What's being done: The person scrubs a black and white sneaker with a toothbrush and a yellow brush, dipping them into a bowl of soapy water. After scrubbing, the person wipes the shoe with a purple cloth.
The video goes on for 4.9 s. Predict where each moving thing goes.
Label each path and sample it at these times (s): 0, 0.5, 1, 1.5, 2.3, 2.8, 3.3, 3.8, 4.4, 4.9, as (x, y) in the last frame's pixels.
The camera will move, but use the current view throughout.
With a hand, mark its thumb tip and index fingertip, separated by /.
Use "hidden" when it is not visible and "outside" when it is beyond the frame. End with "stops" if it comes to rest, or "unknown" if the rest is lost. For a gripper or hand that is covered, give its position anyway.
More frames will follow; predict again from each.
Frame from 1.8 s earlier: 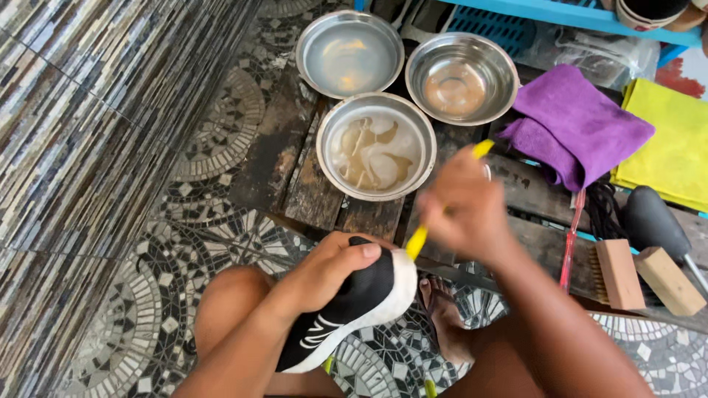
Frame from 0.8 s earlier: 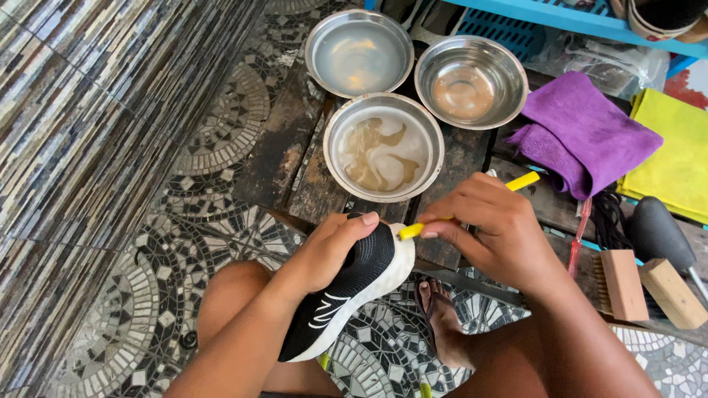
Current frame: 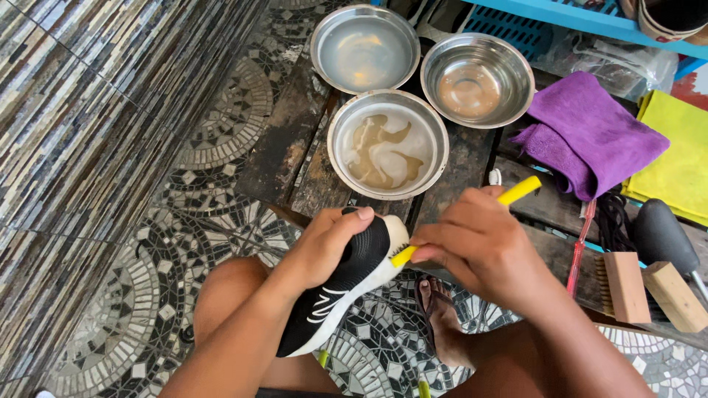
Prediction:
black and white sneaker: (341, 283) (339, 283) (333, 278) (336, 277) (332, 278) (332, 272) (330, 274) (334, 280) stops
yellow brush: (465, 222) (464, 220) (438, 251) (466, 222) (443, 244) (461, 236) (466, 225) (435, 248) (443, 237) (465, 204)
left hand: (368, 213)/(346, 242) (364, 212)/(342, 240) (354, 206)/(336, 239) (353, 199)/(336, 230) (348, 199)/(352, 221) (342, 193)/(365, 196) (343, 192)/(366, 214) (364, 195)/(378, 211) (369, 204)/(379, 215) (368, 209)/(369, 215)
right hand: (416, 254)/(411, 239) (408, 253)/(413, 235) (385, 274)/(389, 265) (403, 248)/(411, 238) (405, 268)/(392, 268) (396, 263)/(405, 247) (405, 252)/(409, 250) (376, 277)/(382, 269) (390, 273)/(395, 260) (412, 239)/(417, 227)

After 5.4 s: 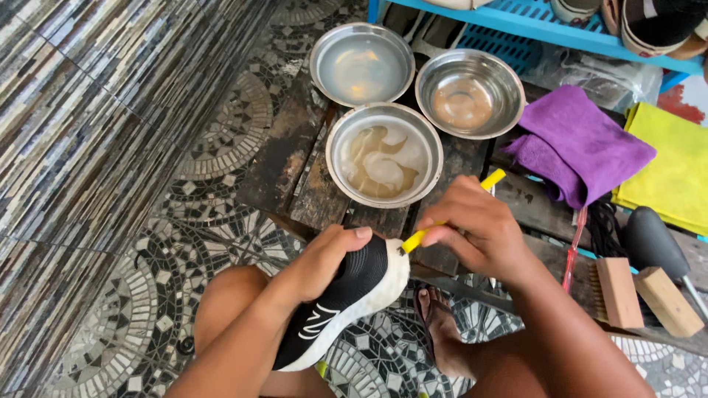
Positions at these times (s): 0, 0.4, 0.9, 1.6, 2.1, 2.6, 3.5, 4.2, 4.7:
yellow brush: (451, 211) (446, 228) (457, 218) (471, 226) (453, 212) (463, 202) (450, 250) (470, 213) (445, 203)
left hand: (376, 233)/(381, 257) (362, 238)/(370, 270) (382, 241)/(384, 269) (372, 232)/(352, 262) (380, 247)/(370, 285) (373, 244)/(384, 278) (376, 234)/(360, 268) (383, 237)/(358, 266) (383, 244)/(376, 274)
right hand: (418, 241)/(418, 231) (416, 273)/(414, 259) (428, 257)/(425, 245) (427, 272)/(427, 248) (424, 249)/(424, 242) (430, 227)/(430, 219) (401, 298)/(405, 291) (426, 260)/(429, 242) (416, 250)/(412, 237)

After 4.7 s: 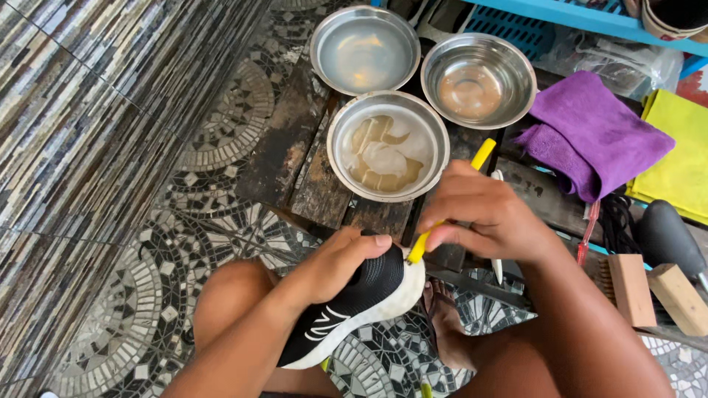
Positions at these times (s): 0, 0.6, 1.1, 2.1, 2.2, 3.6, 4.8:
black and white sneaker: (351, 303) (352, 306) (352, 303) (346, 301) (348, 295) (346, 285) (347, 278)
yellow brush: (451, 200) (438, 219) (438, 227) (450, 243) (490, 210) (486, 242) (489, 240)
left hand: (386, 242)/(378, 272) (386, 250)/(373, 278) (385, 242)/(376, 274) (382, 232)/(360, 265) (379, 225)/(357, 254) (366, 207)/(361, 240) (359, 199)/(384, 208)
right hand: (420, 249)/(416, 235) (415, 267)/(412, 254) (414, 275)/(408, 265) (411, 281)/(416, 273) (438, 254)/(440, 231) (423, 283)/(425, 269) (430, 285)/(412, 273)

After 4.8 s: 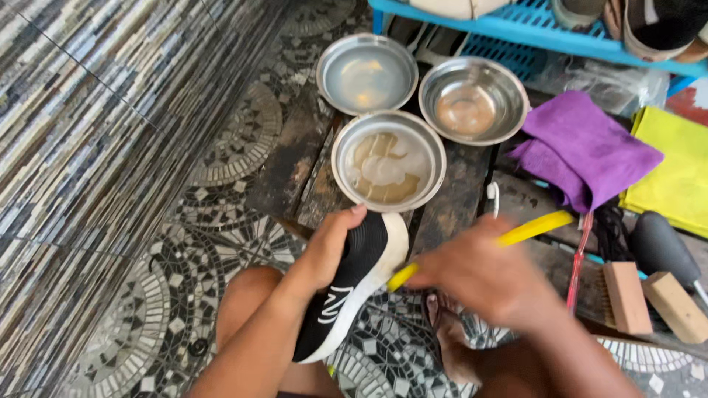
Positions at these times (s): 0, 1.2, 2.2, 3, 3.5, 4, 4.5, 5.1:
black and white sneaker: (350, 285) (331, 256) (317, 208) (316, 213) (323, 213) (319, 211) (315, 212) (307, 217)
yellow brush: (482, 248) (513, 258) (428, 150) (406, 169) (389, 162) (422, 152) (419, 157) (458, 169)
left hand: (361, 210)/(385, 219) (323, 159)/(350, 175) (303, 127)/(322, 134) (304, 124)/(326, 143) (313, 125)/(333, 145) (307, 124)/(328, 145) (305, 118)/(331, 146) (295, 125)/(329, 147)
right hand: (428, 291)/(410, 280) (474, 205)/(461, 192) (438, 165)/(434, 156) (425, 174)/(422, 170) (406, 177)/(411, 179) (432, 157)/(441, 160) (432, 161)/(445, 163) (452, 190)/(454, 193)

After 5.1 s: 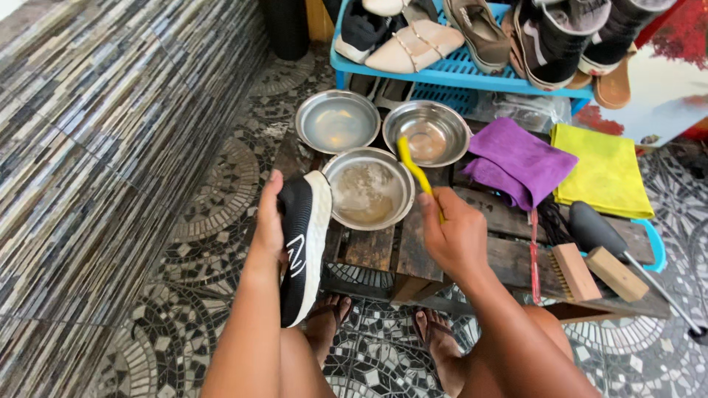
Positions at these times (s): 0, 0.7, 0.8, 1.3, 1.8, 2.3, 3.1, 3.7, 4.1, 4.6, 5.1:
black and white sneaker: (303, 247) (367, 267) (382, 263) (419, 258) (423, 259) (409, 259) (421, 297) (412, 288) (425, 279) (424, 274) (410, 267)
yellow brush: (423, 182) (515, 225) (515, 229) (506, 233) (507, 241) stops
purple cloth: (519, 163) (519, 163) (519, 163) (519, 163) (508, 165) (572, 152) (473, 239) (473, 267) (519, 257) (508, 243) (512, 230)
left hand: (285, 168)/(315, 184) (369, 225)/(393, 222) (380, 214)/(410, 222) (423, 205)/(441, 212) (429, 216)/(437, 212) (400, 212)/(402, 189) (443, 267)/(415, 221) (437, 296)/(420, 237) (436, 311)/(425, 250) (432, 308)/(418, 250) (422, 299)/(397, 233)
right hand: (422, 206)/(424, 208) (501, 231)/(506, 238) (497, 237)/(507, 243) (493, 229)/(511, 226) (524, 172)/(558, 170) (579, 116)/(590, 128) (453, 199)/(475, 203) (447, 231)/(459, 222) (487, 217)/(498, 212) (484, 216)/(501, 211) (492, 194)/(501, 190)

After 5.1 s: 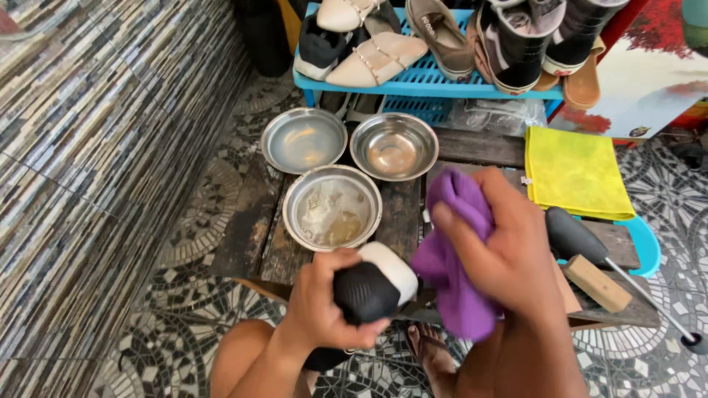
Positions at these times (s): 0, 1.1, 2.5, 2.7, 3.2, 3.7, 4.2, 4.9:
black and white sneaker: (367, 293) (361, 307) (337, 317) (336, 317) (363, 302) (348, 302) (352, 291) hidden
purple cloth: (456, 254) (381, 267) (434, 265) (437, 265) (486, 249) (474, 252) (468, 253) (459, 325)
left hand: (382, 327)/(351, 258) (352, 273)/(332, 239) (328, 325)/(348, 244) (331, 321)/(346, 249) (396, 323)/(400, 264) (423, 279)/(419, 223) (412, 282)/(414, 210) (432, 285)/(427, 258)
right hand: (437, 215)/(450, 209) (375, 234)/(388, 217) (437, 222)/(423, 197) (444, 222)/(427, 187) (505, 209)/(489, 170) (476, 188)/(468, 187) (477, 202)/(460, 187) (436, 262)/(422, 270)

